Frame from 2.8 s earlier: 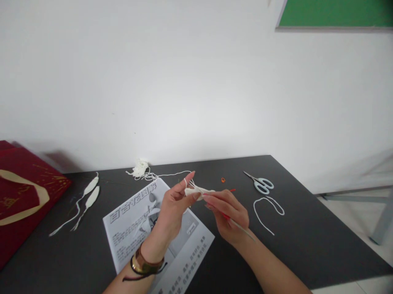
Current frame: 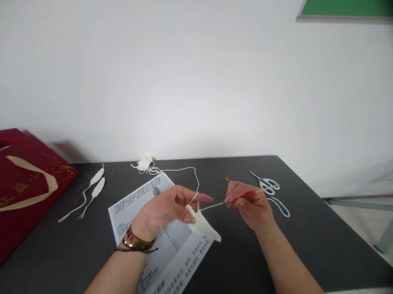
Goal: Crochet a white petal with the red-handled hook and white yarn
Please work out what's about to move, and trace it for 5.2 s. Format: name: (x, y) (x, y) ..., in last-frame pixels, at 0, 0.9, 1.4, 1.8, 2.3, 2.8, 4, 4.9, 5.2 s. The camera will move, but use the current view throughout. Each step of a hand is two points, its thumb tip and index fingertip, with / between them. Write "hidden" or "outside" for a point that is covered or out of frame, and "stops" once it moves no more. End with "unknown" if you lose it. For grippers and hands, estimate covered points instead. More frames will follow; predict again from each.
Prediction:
red-handled crochet hook: (241, 198) (240, 195) (242, 198) (240, 197) (242, 198) (244, 200) (226, 185) (231, 188) (227, 188)
white crochet petal with working yarn: (203, 225) (204, 217) (203, 225) (201, 224) (200, 226) (198, 230) (213, 194) (215, 198) (211, 196)
left hand: (195, 220)/(209, 199) (205, 217)/(210, 187) (201, 222)/(213, 194) (201, 223)/(212, 196) (200, 225)/(212, 197) (198, 228)/(212, 204) (207, 194)/(211, 182) (203, 195)/(200, 165) (209, 194)/(193, 163)
right hand: (235, 200)/(230, 201) (236, 197)/(231, 197) (238, 201)/(233, 201) (236, 198)/(230, 199) (237, 201)/(232, 201) (239, 203)/(234, 204) (217, 186)/(219, 183) (218, 192)/(221, 189) (218, 187)/(217, 187)

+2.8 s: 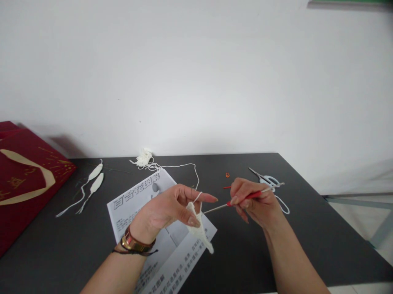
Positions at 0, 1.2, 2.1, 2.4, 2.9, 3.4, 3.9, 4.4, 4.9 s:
red-handled crochet hook: (247, 198) (228, 182) (234, 185) (228, 185) (227, 184) (228, 183) (239, 186) (241, 196) (231, 212)
white crochet petal with working yarn: (199, 228) (214, 191) (217, 196) (213, 193) (209, 191) (209, 199) (209, 206) (206, 201) (202, 193)
left hand: (199, 226)/(213, 201) (209, 191)/(212, 178) (205, 192)/(201, 161) (210, 191)/(194, 159) (209, 189)/(186, 161) (205, 196)/(201, 169) (209, 202)/(201, 170) (208, 199)/(198, 168) (204, 191)/(193, 166)
right hand: (242, 201)/(237, 202) (219, 183)/(220, 180) (220, 189)/(223, 186) (220, 184)/(219, 184) (219, 184)/(215, 183) (225, 182)/(223, 183) (233, 184)/(231, 189) (228, 197)/(224, 198) (218, 204)/(212, 203)

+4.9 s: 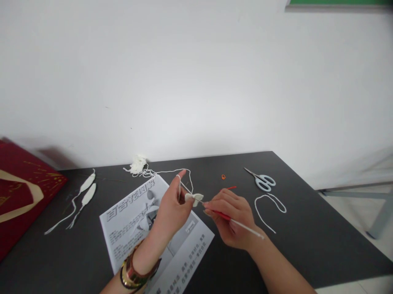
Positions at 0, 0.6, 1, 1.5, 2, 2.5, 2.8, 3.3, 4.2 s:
red-handled crochet hook: (223, 216) (226, 186) (230, 188) (224, 218) (227, 190) (230, 194) (230, 189) (217, 185) (212, 193)
white crochet petal with working yarn: (196, 198) (203, 208) (201, 207) (197, 199) (198, 197) (198, 198) (202, 204) (207, 210) (211, 214)
left hand: (197, 196)/(186, 170) (201, 204)/(196, 175) (200, 204)/(193, 175) (200, 198)/(189, 172) (199, 195)/(187, 169) (200, 196)/(185, 166) (203, 202)/(190, 169) (206, 207)/(198, 172) (204, 210)/(197, 174)
right hand: (211, 209)/(204, 208) (222, 180)/(222, 184) (222, 186)/(221, 192) (211, 212)/(204, 210) (220, 189)/(217, 192) (222, 190)/(218, 195) (219, 185)/(222, 191) (217, 177)/(214, 185) (214, 184)/(212, 190)

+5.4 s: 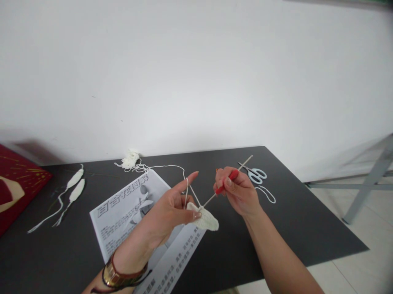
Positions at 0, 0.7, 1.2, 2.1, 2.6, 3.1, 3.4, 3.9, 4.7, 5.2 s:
red-handled crochet hook: (227, 181) (212, 219) (206, 220) (214, 230) (220, 236) (222, 232) (223, 229) (221, 203) (218, 198) (211, 211)
white crochet petal with working yarn: (205, 218) (190, 194) (188, 184) (202, 185) (207, 191) (205, 191) (204, 190) (195, 187) (197, 184) (198, 182)
left hand: (202, 213)/(196, 174) (188, 191)/(180, 165) (186, 187)/(178, 161) (181, 206)/(187, 192) (185, 206)/(192, 184) (181, 214)/(196, 206) (183, 209)/(197, 201) (184, 188)/(180, 164) (192, 185)/(178, 160) (191, 185)/(180, 164)
right hand: (224, 178)/(223, 186) (203, 215)/(196, 215) (201, 219)/(195, 212) (202, 214)/(211, 188) (208, 218)/(202, 215) unknown

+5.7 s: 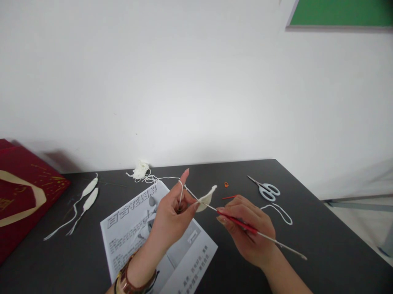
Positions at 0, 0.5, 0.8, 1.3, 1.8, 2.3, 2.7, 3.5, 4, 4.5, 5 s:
red-handled crochet hook: (238, 223) (251, 213) (240, 204) (227, 198) (225, 200) (219, 233) (231, 207) (243, 212) (226, 197) (229, 213) (230, 208)
white crochet petal with working yarn: (205, 200) (212, 228) (213, 230) (207, 212) (203, 211) (210, 204) (203, 213) (203, 243) (205, 217) (202, 206) (204, 213)
left hand: (202, 201)/(185, 171) (207, 226)/(206, 190) (206, 227)/(207, 193) (206, 209)/(197, 177) (207, 208)/(195, 178) (205, 209)/(194, 181) (201, 210)/(201, 184) (197, 237)/(212, 204) (205, 218)/(203, 215) (207, 205)/(197, 181) (200, 212)/(203, 188)
right hand: (223, 217)/(217, 213) (233, 213)/(237, 223) (228, 198)/(234, 209) (220, 191)/(222, 202) (218, 197)/(216, 200) (210, 223)/(199, 216) (217, 208)/(216, 204) (232, 216)/(231, 216) (221, 192)/(219, 197) (214, 208)/(209, 204) (220, 208)/(216, 206)

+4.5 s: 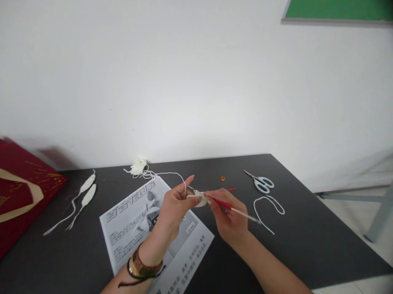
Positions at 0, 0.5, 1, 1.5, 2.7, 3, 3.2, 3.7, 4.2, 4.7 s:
red-handled crochet hook: (223, 204) (224, 199) (231, 197) (234, 202) (219, 188) (216, 191) (218, 190) (221, 195) (218, 192) (216, 195)
white crochet petal with working yarn: (199, 198) (200, 204) (200, 221) (197, 233) (200, 210) (203, 203) (206, 201) (205, 207) (205, 205) (202, 207)
left hand: (203, 197)/(194, 175) (197, 203)/(199, 181) (192, 219)/(202, 192) (189, 229)/(207, 202) (199, 210)/(202, 188) (203, 201)/(202, 180) (203, 197)/(203, 181) (202, 202)/(201, 181) (204, 200)/(199, 181) (200, 203)/(200, 184)
right hand: (210, 200)/(204, 196) (215, 199)/(211, 197) (225, 198)/(222, 198) (225, 208)/(224, 207) (216, 184)/(213, 187) (211, 188)/(207, 188) (210, 189)/(207, 190) (209, 197)/(207, 195) (204, 198)/(206, 193) (203, 202)/(204, 197)

